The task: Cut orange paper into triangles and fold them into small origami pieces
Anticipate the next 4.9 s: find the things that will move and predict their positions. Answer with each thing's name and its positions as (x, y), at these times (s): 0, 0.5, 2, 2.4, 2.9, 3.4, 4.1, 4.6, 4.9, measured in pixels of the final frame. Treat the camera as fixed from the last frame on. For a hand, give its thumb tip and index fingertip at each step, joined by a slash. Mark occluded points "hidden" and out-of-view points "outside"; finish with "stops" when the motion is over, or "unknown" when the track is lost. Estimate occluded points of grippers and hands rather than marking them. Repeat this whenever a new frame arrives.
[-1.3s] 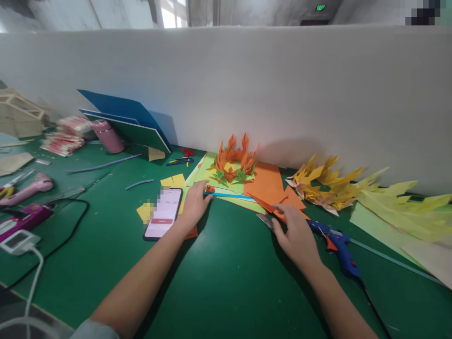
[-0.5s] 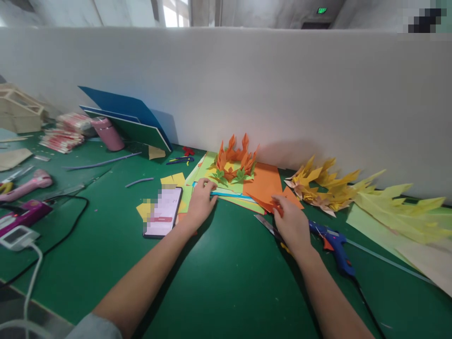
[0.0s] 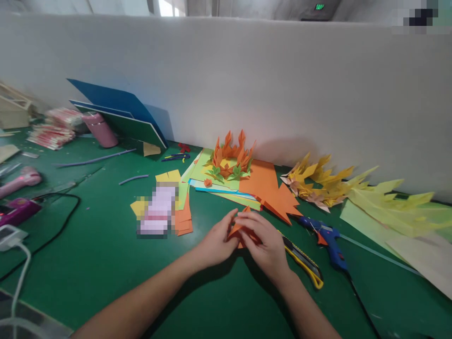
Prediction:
orange paper square: (241, 229) (230, 228) (239, 234) (238, 228) (241, 235) (240, 236) (239, 235) (242, 237) (243, 236)
left hand: (241, 238)/(240, 211) (235, 230)/(236, 217) (236, 241)/(238, 241) (235, 228)/(228, 228) (235, 231)/(221, 212) (237, 230)/(228, 230) (234, 226)/(224, 232) (237, 228)/(228, 232) (237, 229)/(229, 233)
right hand: (242, 229)/(234, 225) (236, 244)/(228, 230) (239, 238)/(244, 248) (239, 241)/(240, 223) (239, 237)/(235, 230) (239, 237)/(236, 231) (241, 233)/(242, 240) (244, 230)/(252, 244) (239, 235)/(234, 233)

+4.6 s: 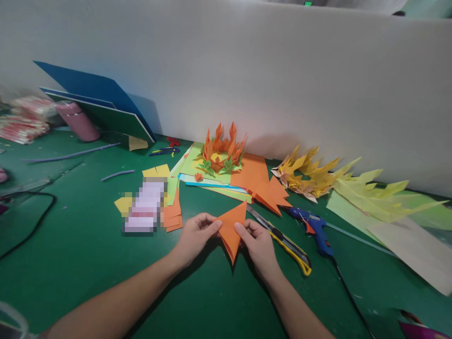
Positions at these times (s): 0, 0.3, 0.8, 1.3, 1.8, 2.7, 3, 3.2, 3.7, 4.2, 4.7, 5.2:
orange paper square: (232, 230) (233, 229) (230, 230) (221, 222) (215, 215) (225, 233) (225, 239) (225, 245) (220, 230) (222, 227) stops
left hand: (227, 221)/(219, 226) (227, 222)/(220, 228) (230, 229)/(219, 234) (225, 219)/(215, 222) (217, 211)/(208, 214) (234, 244)/(225, 222) (232, 252)/(228, 224) (230, 259)/(230, 228) (222, 243)/(223, 223) (216, 240)/(221, 224) (216, 240)/(221, 226) (216, 241)/(220, 214)
right hand: (235, 223)/(242, 237) (230, 228)/(224, 226) (227, 232)/(225, 240) (226, 230)/(235, 246) (220, 241)/(228, 252) (227, 233)/(229, 237) (239, 222)/(245, 234) (246, 217)/(249, 232) (244, 218)/(240, 222) (240, 223)/(244, 234) (242, 219)/(246, 236) (237, 226)/(238, 217)

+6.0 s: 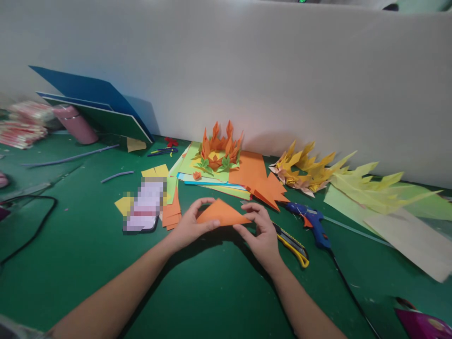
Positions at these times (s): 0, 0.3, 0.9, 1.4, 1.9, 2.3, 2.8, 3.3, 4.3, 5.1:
orange paper square: (222, 215) (228, 219) (226, 223) (227, 225) (227, 227) (226, 230) (229, 247) (230, 250) (228, 236) (224, 232)
left hand: (221, 222)/(215, 205) (219, 217)/(213, 199) (221, 220)/(217, 213) (224, 225)/(221, 221) (224, 227)/(223, 228) (225, 228)/(224, 232) (224, 232)/(225, 237) (226, 232)/(227, 237) (229, 227)/(226, 220) (229, 225)/(220, 221)
right hand: (235, 223)/(241, 223) (242, 220)/(247, 218) (234, 223)/(233, 217) (231, 225)/(230, 222) (228, 229)/(228, 228) (230, 229)/(227, 231) (231, 233)/(229, 239) (233, 232)/(231, 237) (233, 230)/(233, 226) (235, 225)/(235, 225)

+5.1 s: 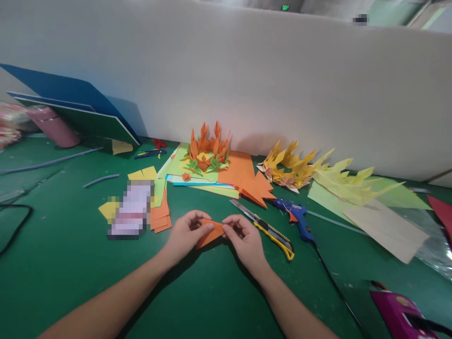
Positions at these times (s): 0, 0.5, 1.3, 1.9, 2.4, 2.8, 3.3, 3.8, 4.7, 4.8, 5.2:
orange paper square: (213, 233) (213, 237) (212, 244) (216, 239) (215, 236) (219, 230) (215, 237) (212, 240) (211, 240) stops
left hand: (217, 225)/(208, 222) (218, 228)/(211, 219) (219, 229)/(213, 232) (223, 237)/(218, 236) (214, 224)/(216, 232) (224, 239)/(217, 247) (217, 240)/(211, 250) (215, 222)/(213, 231) (214, 223)/(210, 225) (214, 224)/(210, 225) (214, 225)/(205, 227)
right hand: (222, 225)/(224, 224) (219, 229)/(218, 232) (220, 231)/(224, 238) (221, 232)/(220, 224) (215, 239)/(213, 234) (222, 229)/(222, 231) (219, 234)/(222, 242) (216, 236)/(220, 242) stops

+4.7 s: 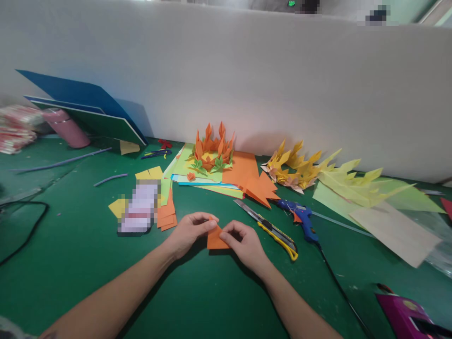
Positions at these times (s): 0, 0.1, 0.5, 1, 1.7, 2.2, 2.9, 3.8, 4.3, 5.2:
orange paper square: (215, 238) (215, 239) (214, 240) (213, 239) (226, 227) (217, 227) (213, 227) stops
left hand: (219, 222)/(215, 223) (219, 223)/(215, 224) (219, 224)/(210, 225) (217, 219)/(205, 231) (225, 231)/(217, 228) (215, 218)/(208, 225) (214, 215)/(209, 218) (223, 228)/(211, 214) (222, 227)/(215, 221) (222, 220)/(216, 227)
right hand: (221, 234)/(224, 240) (221, 234)/(224, 240) (219, 235)/(223, 242) (218, 237)/(222, 244) (227, 225)/(232, 228) (214, 230)/(221, 236) (217, 232)/(218, 225) (223, 227)/(224, 224) (226, 227)/(223, 226) (223, 226)/(219, 228)

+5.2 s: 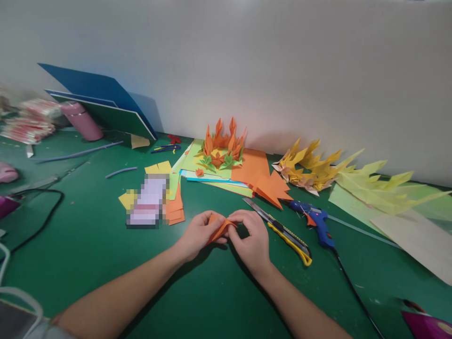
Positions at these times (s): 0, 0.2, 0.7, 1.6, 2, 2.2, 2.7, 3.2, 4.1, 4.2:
left hand: (231, 217)/(223, 224) (232, 217)/(224, 226) (230, 217)/(224, 225) (230, 218)/(225, 225) (230, 221)/(227, 223) (231, 220)/(227, 221) (231, 220)/(226, 219) (232, 229)/(226, 217) (227, 229)/(224, 216) (227, 231)/(224, 217)
right hand: (232, 223)/(228, 225) (230, 225)/(227, 227) (226, 224)/(225, 227) (226, 224)/(225, 226) (227, 222)/(226, 224) (228, 223)/(227, 226) (230, 219)/(230, 223) (228, 220)/(226, 222) (229, 228)/(218, 221) (229, 229)/(218, 223)

